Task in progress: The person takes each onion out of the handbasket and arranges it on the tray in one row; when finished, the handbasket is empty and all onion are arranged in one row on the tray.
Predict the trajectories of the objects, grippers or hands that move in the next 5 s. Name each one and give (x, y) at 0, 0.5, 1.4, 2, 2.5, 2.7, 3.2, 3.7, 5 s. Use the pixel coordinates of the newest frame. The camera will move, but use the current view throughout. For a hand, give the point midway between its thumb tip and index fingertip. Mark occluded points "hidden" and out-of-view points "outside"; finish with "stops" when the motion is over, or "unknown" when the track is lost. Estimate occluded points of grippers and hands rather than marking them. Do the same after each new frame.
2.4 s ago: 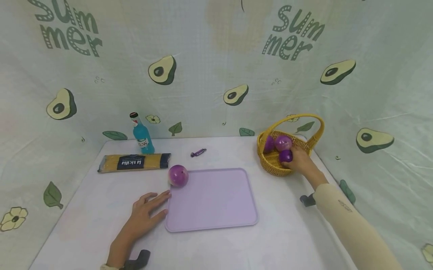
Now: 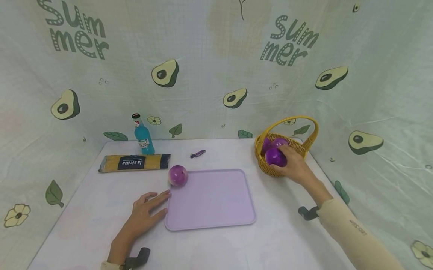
dark purple onion: (275, 157) (271, 160) (262, 164) (254, 167) (248, 168) (246, 169) (240, 170) (235, 171) (223, 173)
right hand: (278, 157) (273, 160) (264, 164) (256, 167) (249, 169) (247, 170) (241, 171) (236, 172) (223, 174)

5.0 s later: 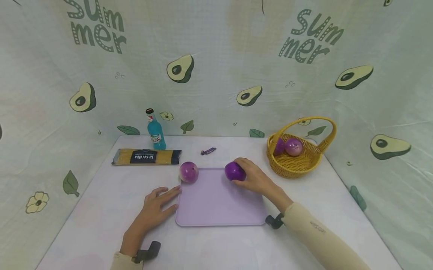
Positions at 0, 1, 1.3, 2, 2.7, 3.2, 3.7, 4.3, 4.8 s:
dark purple onion: (235, 172) (225, 173) (222, 173) (217, 173) (210, 171) stops
right hand: (235, 173) (224, 175) (222, 174) (216, 174) (210, 171) (208, 172) (207, 172) (208, 172) (219, 169)

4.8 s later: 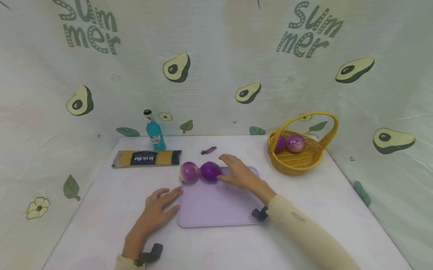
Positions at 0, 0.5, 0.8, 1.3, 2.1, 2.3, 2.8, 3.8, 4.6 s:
right hand: (219, 169) (236, 166) (247, 165) (265, 158) (279, 152) (283, 150) (290, 147) (298, 143) (299, 142)

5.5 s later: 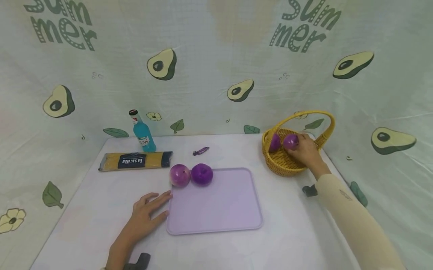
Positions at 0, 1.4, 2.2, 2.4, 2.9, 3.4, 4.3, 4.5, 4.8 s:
pinkish-purple onion: (292, 143) (293, 151) (279, 155) (275, 157) (269, 158) (265, 161) (259, 162) (257, 162) (256, 163)
right hand: (296, 143) (299, 152) (284, 157) (279, 159) (273, 160) (270, 162) (263, 163) stops

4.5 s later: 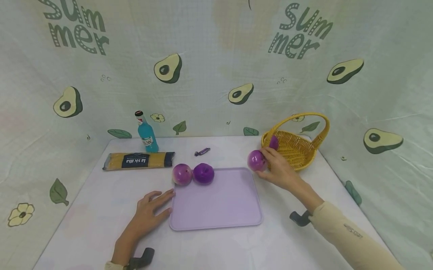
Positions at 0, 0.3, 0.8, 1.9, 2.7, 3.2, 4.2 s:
pinkish-purple onion: (257, 160) (255, 161) (253, 161) (249, 163) (245, 163) (241, 165) (237, 166)
right hand: (261, 162) (260, 163) (257, 163) (252, 166) (247, 166) (244, 167) (239, 168)

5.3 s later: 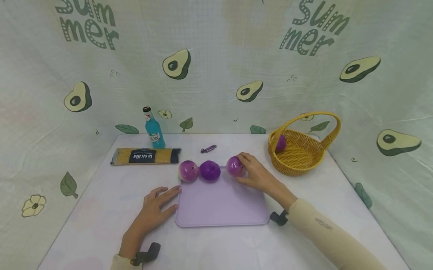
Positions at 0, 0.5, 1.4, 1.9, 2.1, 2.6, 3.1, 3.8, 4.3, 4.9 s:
pinkish-purple onion: (236, 167) (233, 168) stops
right hand: (238, 169) (236, 171) (233, 172) (231, 172) (231, 172) (231, 172) (231, 172) (253, 163) (269, 156) (281, 152)

